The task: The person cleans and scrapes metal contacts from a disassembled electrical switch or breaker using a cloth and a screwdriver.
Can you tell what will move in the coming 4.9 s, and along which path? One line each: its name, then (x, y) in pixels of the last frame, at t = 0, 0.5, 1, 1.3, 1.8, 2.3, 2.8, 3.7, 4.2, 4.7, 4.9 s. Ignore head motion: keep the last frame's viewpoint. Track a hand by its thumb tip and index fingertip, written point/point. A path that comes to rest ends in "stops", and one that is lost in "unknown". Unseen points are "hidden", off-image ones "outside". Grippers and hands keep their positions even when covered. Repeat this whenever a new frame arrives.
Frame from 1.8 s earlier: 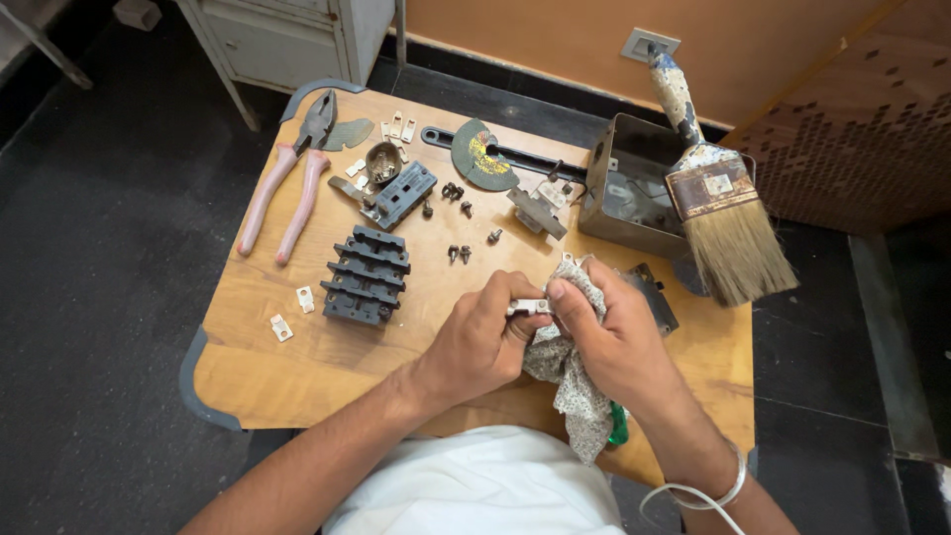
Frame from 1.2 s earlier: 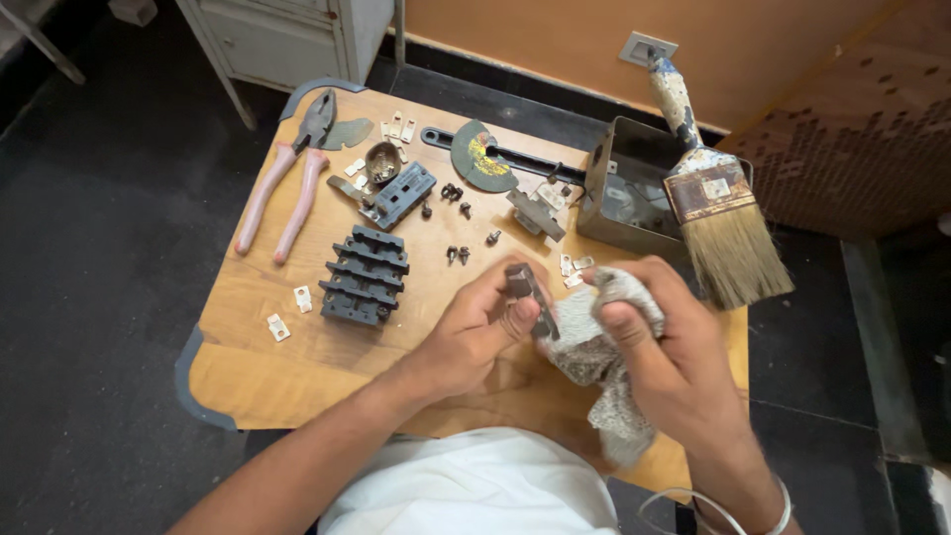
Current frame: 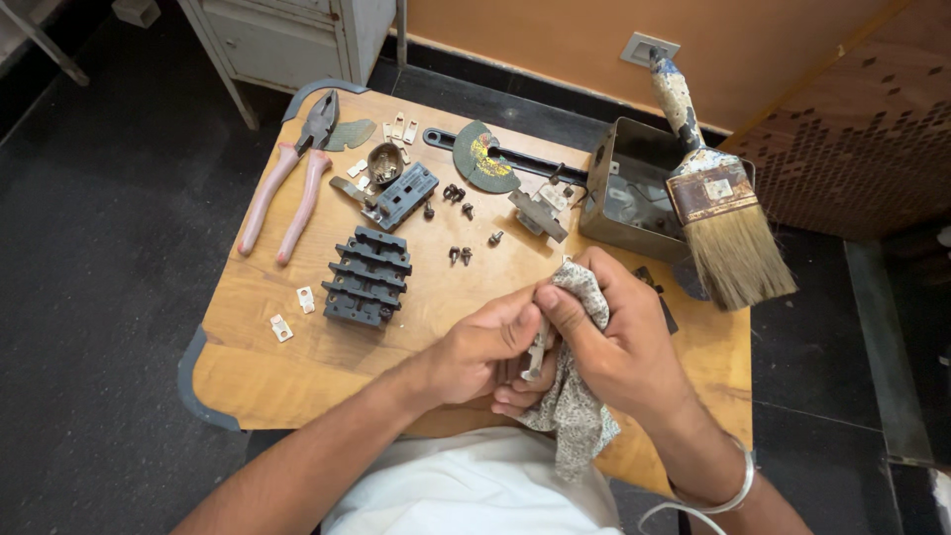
small metal switch contact piece: (535, 351) (519, 324) (502, 303) (505, 297) (490, 282) (502, 302) (504, 297) (497, 288) (499, 292) (506, 289) (506, 290)
speckled grey cloth: (576, 379) (586, 372) (565, 385) (565, 385) (534, 357) (592, 407) stops
green-handled screwdriver: hidden hidden hidden (679, 362) (662, 366) (690, 358) (608, 340) (619, 327) (602, 340) (580, 349) (581, 351)
left hand: (527, 302)/(578, 315) (509, 287)/(529, 329) (486, 268)/(513, 313) (487, 262)/(508, 300) (499, 292)/(488, 278) (506, 314)/(494, 300) (497, 307)/(497, 287) (504, 295)/(496, 279) (522, 300)/(522, 276) (511, 297)/(512, 276) (511, 296)/(511, 276)
right hand: (541, 294)/(557, 302) (606, 284)/(579, 271) (582, 330)/(586, 295) (616, 314)/(616, 299) (530, 356)/(542, 333) (603, 325)/(639, 318) (560, 328)/(557, 306) (591, 307)/(592, 292) (566, 333)/(545, 284) (543, 330)/(531, 288) (543, 332)/(531, 292)

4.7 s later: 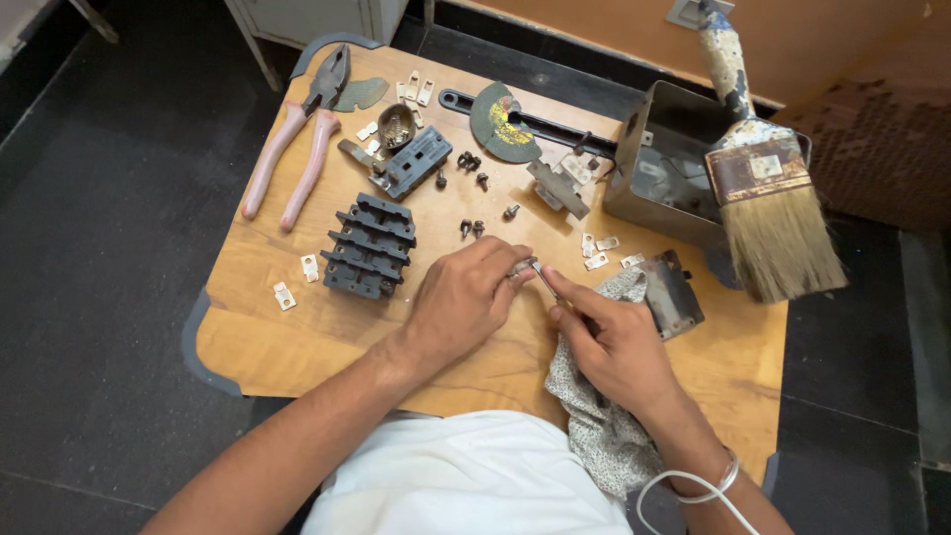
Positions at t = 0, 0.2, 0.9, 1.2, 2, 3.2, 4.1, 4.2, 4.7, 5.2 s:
small metal switch contact piece: (520, 267) (520, 269) (528, 265) (531, 266) (536, 266) stops
green-handled screwdriver: (597, 336) (598, 338) (599, 364) (603, 349) (607, 342) (607, 351) stops
left hand: (525, 276)/(528, 253) (525, 275)/(526, 253) (533, 279)/(515, 274) (533, 279)/(511, 272) (534, 277)/(523, 272) stops
right hand: (558, 314)/(548, 268) (558, 315)/(547, 271) (560, 319)/(552, 278) (565, 311)/(554, 272) (571, 312)/(557, 273) (575, 320)/(557, 276) stops

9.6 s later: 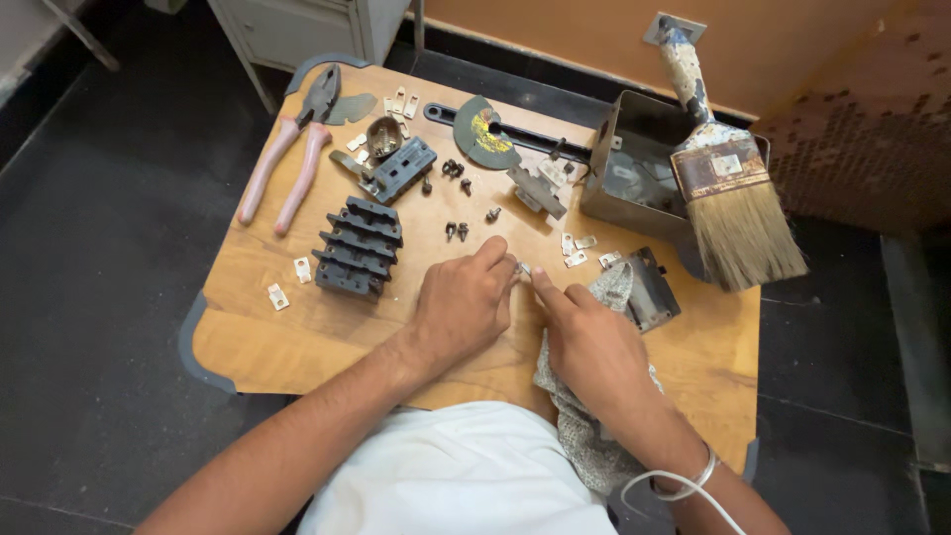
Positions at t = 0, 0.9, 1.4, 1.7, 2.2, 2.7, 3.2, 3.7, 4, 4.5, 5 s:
small metal switch contact piece: (522, 269) (517, 260) (521, 276) (530, 287) (530, 282) (529, 270) (497, 253) (482, 248) (492, 259) (486, 240) (489, 242)
green-handled screwdriver: (584, 342) (578, 333) (607, 343) (601, 330) (599, 334) (594, 330) (582, 327) (569, 331) (572, 330) (565, 337) (559, 336)
left hand: (510, 280)/(504, 279) (510, 280)/(504, 277) (529, 288)/(530, 268) (539, 298)/(540, 266) (546, 302)/(541, 266) (504, 263)/(536, 256) (479, 231)/(500, 227) (441, 196)/(479, 226) (474, 182)/(489, 236) (471, 183)/(483, 223) (473, 183)/(486, 226)
right hand: (556, 321)/(537, 269) (551, 310)/(533, 265) (580, 301)/(580, 276) (562, 292)/(553, 280) (573, 300)/(557, 295) (560, 298)/(552, 293) (542, 296)/(543, 263) (529, 310)/(507, 270) (528, 309)/(516, 271) (520, 311)/(504, 272) (521, 309)/(506, 270)

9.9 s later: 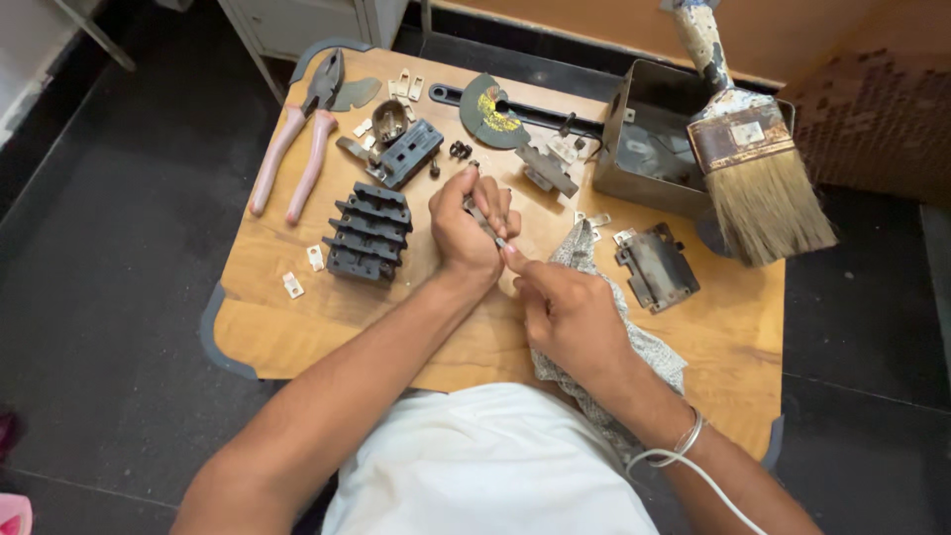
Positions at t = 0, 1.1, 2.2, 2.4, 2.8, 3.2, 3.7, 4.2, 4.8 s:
small metal switch contact piece: (483, 221) (485, 216) (515, 238) (514, 244) (517, 244) (524, 239) (526, 239) (524, 235) (517, 245)
green-handled screwdriver: (566, 315) (564, 310) (584, 309) (589, 310) (591, 313) (587, 318) (591, 323) (584, 320) (584, 319)
left hand: (470, 173)/(478, 211) (473, 172)/(480, 213) (507, 169)/(525, 213) (520, 174)/(526, 216) (526, 179)/(529, 218) (526, 183)/(531, 220) (530, 186)/(532, 223) (523, 186)/(531, 219) (519, 177)/(527, 218)
right hand: (526, 287)/(506, 254) (523, 283)/(505, 249) (546, 263)/(537, 223) (550, 265)/(540, 228) (550, 270)/(537, 235) (545, 269)/(535, 234) (548, 272)/(535, 239) (543, 265)/(533, 233) (547, 272)/(536, 234)

